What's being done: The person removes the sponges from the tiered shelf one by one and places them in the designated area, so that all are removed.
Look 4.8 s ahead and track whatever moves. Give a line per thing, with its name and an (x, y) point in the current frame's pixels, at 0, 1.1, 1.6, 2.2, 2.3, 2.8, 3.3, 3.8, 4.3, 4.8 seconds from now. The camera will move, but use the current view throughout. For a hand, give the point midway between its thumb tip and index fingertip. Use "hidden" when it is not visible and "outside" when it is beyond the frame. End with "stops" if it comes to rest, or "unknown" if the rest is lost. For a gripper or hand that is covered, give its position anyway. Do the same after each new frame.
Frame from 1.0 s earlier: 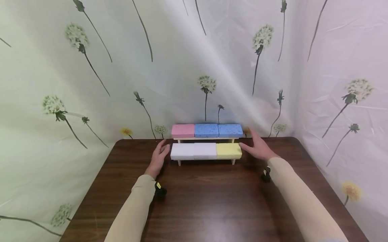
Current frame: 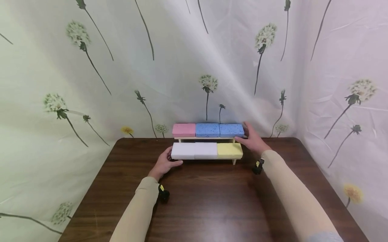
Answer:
blue sponge: (232, 130) (234, 130) (240, 130) (248, 131) (249, 130) (254, 134) (254, 142) (253, 149) stops
right hand: (232, 128) (232, 130) (238, 130) (247, 129) (247, 130) (252, 134) (252, 142) (251, 147) (251, 151) (251, 151)

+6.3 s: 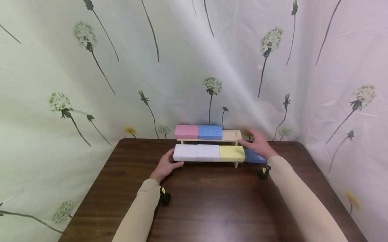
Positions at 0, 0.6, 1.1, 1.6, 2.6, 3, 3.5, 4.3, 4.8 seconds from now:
blue sponge: (210, 132) (210, 132) (210, 132) (210, 132) (211, 131) (212, 132) (214, 132) (223, 131) (228, 132)
right hand: (234, 134) (219, 132) (214, 132) (212, 132) (211, 131) (211, 131) (213, 130) (222, 131) (227, 132)

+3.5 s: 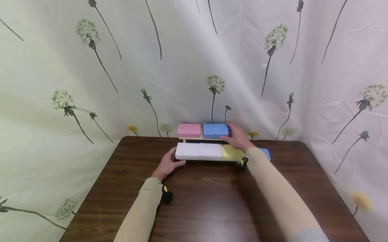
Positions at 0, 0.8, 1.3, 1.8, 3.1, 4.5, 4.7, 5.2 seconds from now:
blue sponge: (216, 130) (226, 130) (231, 131) (238, 132) (250, 135) (267, 136) (270, 139) (275, 145)
right hand: (215, 129) (225, 130) (230, 131) (237, 132) (248, 135) (265, 137) (269, 139) (275, 146)

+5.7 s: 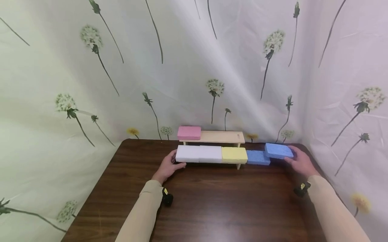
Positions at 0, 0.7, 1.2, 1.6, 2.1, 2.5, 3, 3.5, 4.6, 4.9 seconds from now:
blue sponge: (279, 151) (283, 156) stops
right hand: (278, 152) (283, 156) (283, 158) (283, 159) (282, 159) (282, 158) (275, 150) (257, 141) (224, 135) (220, 134)

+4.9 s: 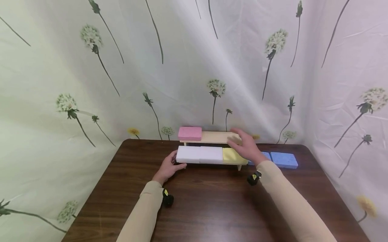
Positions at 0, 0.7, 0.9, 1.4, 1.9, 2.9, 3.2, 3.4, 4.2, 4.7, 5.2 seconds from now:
pink sponge: (190, 133) (190, 133) (190, 133) (190, 133) (190, 133) (190, 133) (190, 133) (190, 133) (192, 132) (194, 134) (202, 137)
right hand: (221, 134) (211, 135) (207, 135) (199, 134) (194, 134) (188, 136) (188, 135) (189, 134) (191, 133) (193, 135) (202, 137)

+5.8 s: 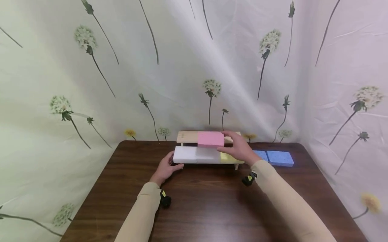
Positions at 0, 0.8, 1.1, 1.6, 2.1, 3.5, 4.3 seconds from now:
pink sponge: (211, 139) (229, 141) (233, 144) (240, 150) (246, 155) (257, 170) (259, 173)
right hand: (211, 141) (228, 143) (233, 146) (239, 152) (246, 156) (256, 170) (257, 173)

